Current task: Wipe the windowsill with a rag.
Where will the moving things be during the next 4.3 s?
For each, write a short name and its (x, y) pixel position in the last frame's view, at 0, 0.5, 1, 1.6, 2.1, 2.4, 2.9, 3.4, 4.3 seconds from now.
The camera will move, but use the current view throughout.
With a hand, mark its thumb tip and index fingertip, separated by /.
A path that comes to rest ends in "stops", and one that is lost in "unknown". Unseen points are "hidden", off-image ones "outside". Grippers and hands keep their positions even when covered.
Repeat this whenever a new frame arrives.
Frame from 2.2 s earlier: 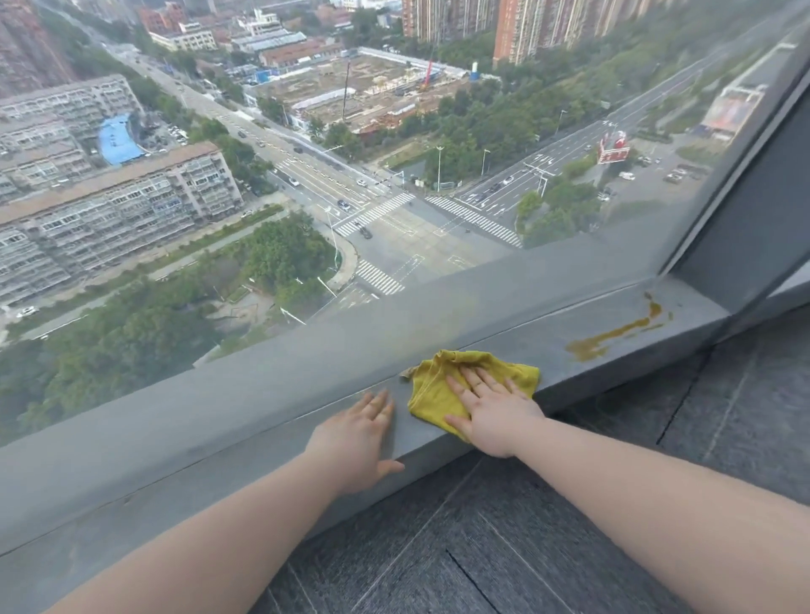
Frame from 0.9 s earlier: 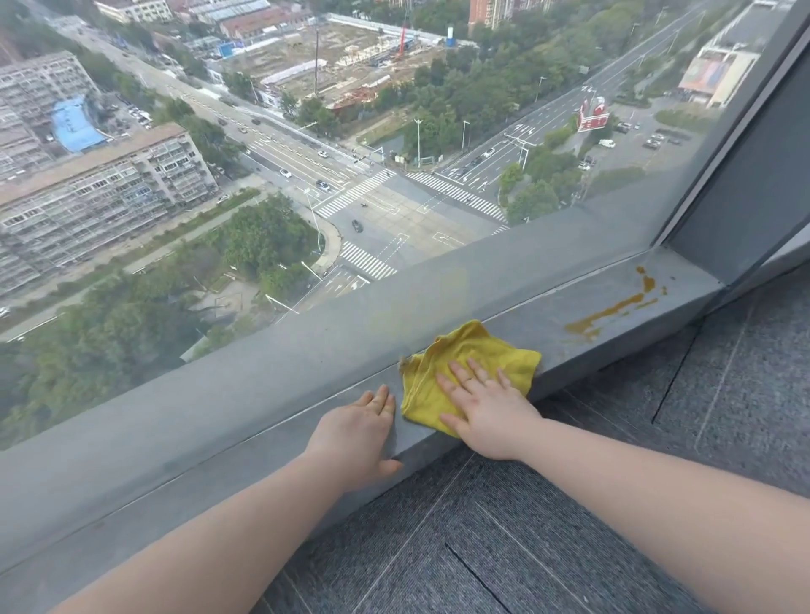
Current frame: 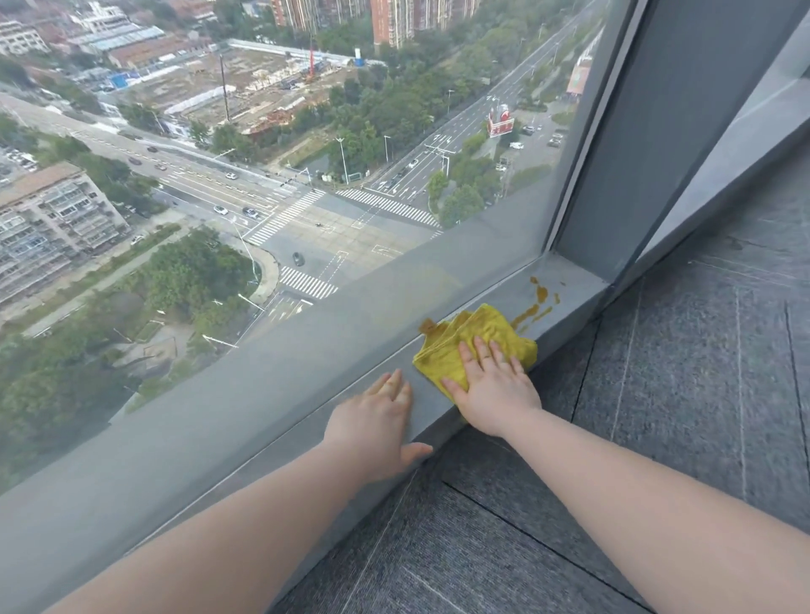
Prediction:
yellow rag: (471, 347) (501, 336) (489, 364) (558, 333) (608, 381) (648, 470) (617, 549) (526, 502) hidden
left hand: (436, 438)/(413, 365) (452, 437)/(435, 358) (431, 482)/(415, 390) (472, 466)/(454, 393) (446, 489)/(421, 451) (467, 489)/(438, 451) (525, 512)/(550, 401) (431, 449)/(432, 446) unknown
right hand: (445, 374)/(463, 336) (468, 363)/(494, 330) (453, 391)/(485, 355) (522, 343)/(550, 317) (624, 412)/(617, 389) (671, 421)/(671, 449) (561, 469)/(570, 489) (567, 477)/(560, 489) unknown

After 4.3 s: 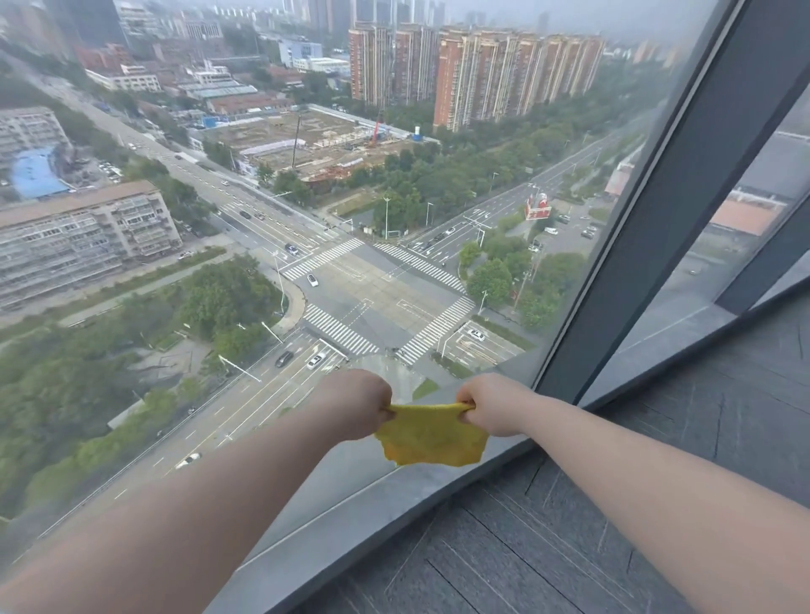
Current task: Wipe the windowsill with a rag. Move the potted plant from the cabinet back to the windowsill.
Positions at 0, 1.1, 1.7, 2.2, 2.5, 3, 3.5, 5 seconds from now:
yellow rag: (430, 433) (290, 588) outside hidden hidden hidden hidden hidden
left hand: (391, 403)/(370, 406) (228, 613)/outside outside unknown
right hand: (465, 411)/(470, 417) (309, 534)/(312, 538) outside unknown

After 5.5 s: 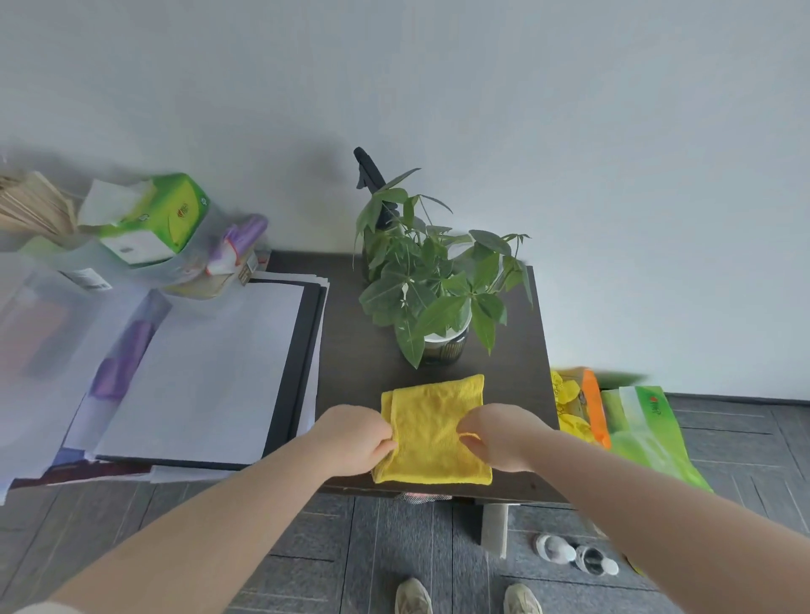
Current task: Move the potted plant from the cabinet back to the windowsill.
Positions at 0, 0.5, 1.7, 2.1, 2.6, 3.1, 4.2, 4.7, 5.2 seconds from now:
small potted plant: (438, 291) (438, 291) (708, 273) outside hidden hidden hidden hidden hidden
left hand: (395, 439)/(363, 453) (410, 365)/(399, 316) (650, 354)/(649, 332) outside outside unknown
right hand: (466, 437)/(469, 441) (461, 356)/(484, 322) (676, 356)/(677, 312) outside outside unknown

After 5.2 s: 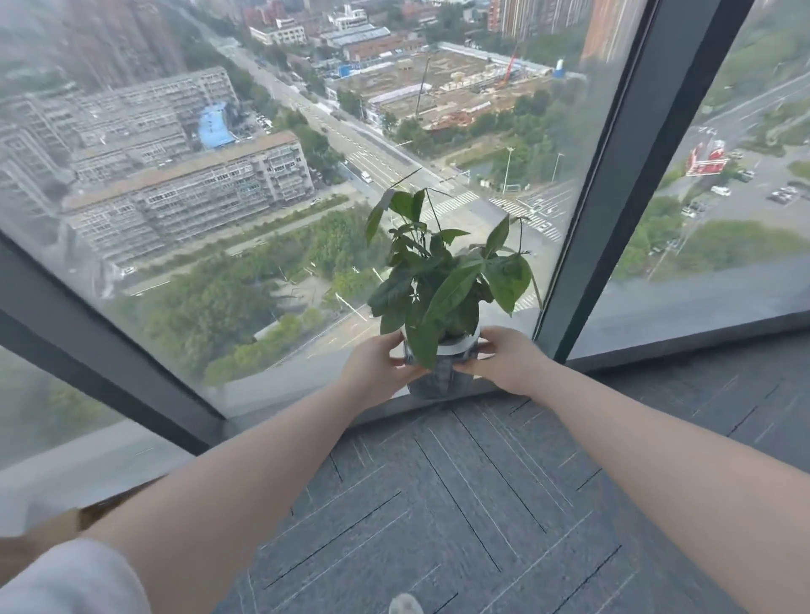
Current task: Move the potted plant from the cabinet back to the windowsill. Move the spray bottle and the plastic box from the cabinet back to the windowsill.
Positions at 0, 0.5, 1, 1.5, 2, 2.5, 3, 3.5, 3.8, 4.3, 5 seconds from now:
small potted plant: (442, 301) (459, 246) (465, 302) (458, 339) (460, 346) (458, 347) stops
left hand: (432, 365)/(430, 337) (451, 288)/(446, 275) (459, 333)/(456, 323) (453, 365)/(451, 356) (451, 367)/(450, 365) (449, 368)/(448, 365) (439, 380)/(427, 367) (437, 362)/(429, 359) (417, 317)/(411, 318) (368, 232)/(357, 234) (200, 387)/(184, 402)
right hand: (451, 364)/(456, 342) (467, 288)/(469, 278) (470, 333)/(472, 326) (462, 365)/(464, 358) (464, 369)/(465, 362) (462, 369)/(464, 362) (468, 381)/(476, 378) (471, 359)/(477, 363) (463, 312)/(471, 314) (407, 234)/(413, 233) (273, 326)/(287, 321)

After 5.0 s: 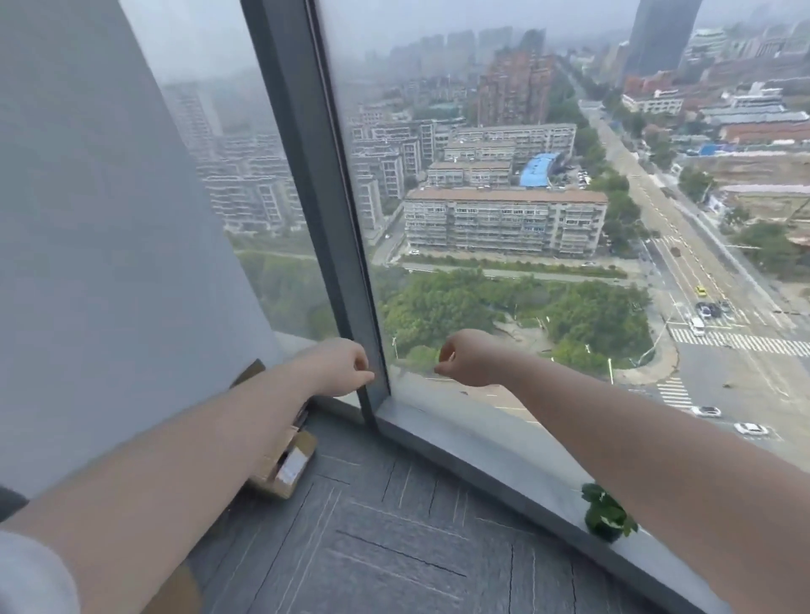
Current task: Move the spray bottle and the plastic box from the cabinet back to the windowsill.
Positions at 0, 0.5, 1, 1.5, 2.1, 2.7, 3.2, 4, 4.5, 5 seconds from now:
left hand: (374, 372)/(363, 373) outside unknown
right hand: (433, 366)/(446, 368) outside unknown

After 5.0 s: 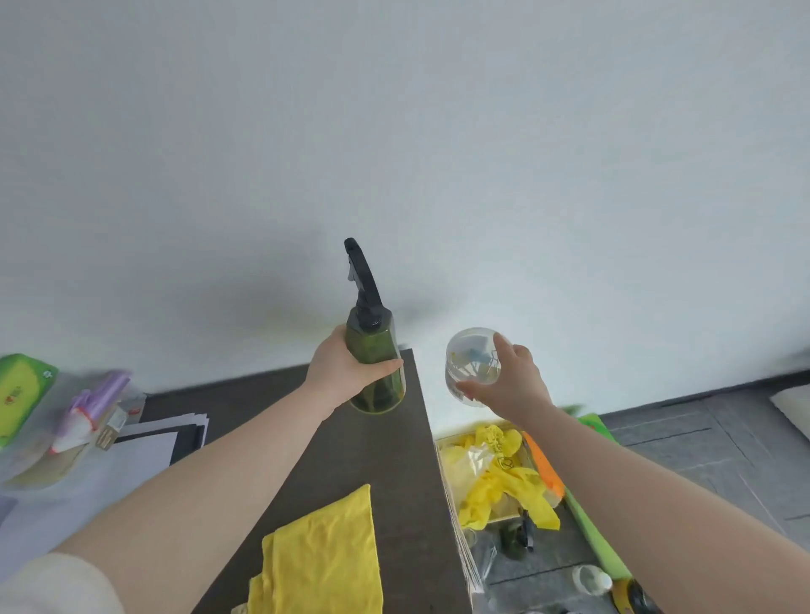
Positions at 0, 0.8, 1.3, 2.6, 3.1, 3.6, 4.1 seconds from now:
green spray bottle with black nozzle: (372, 344) outside outside hidden hidden hidden hidden
round clear plastic box: (473, 365) outside hidden hidden hidden hidden hidden
left hand: (402, 361)/(371, 329) outside outside unknown
right hand: (459, 381)/(495, 333) outside unknown

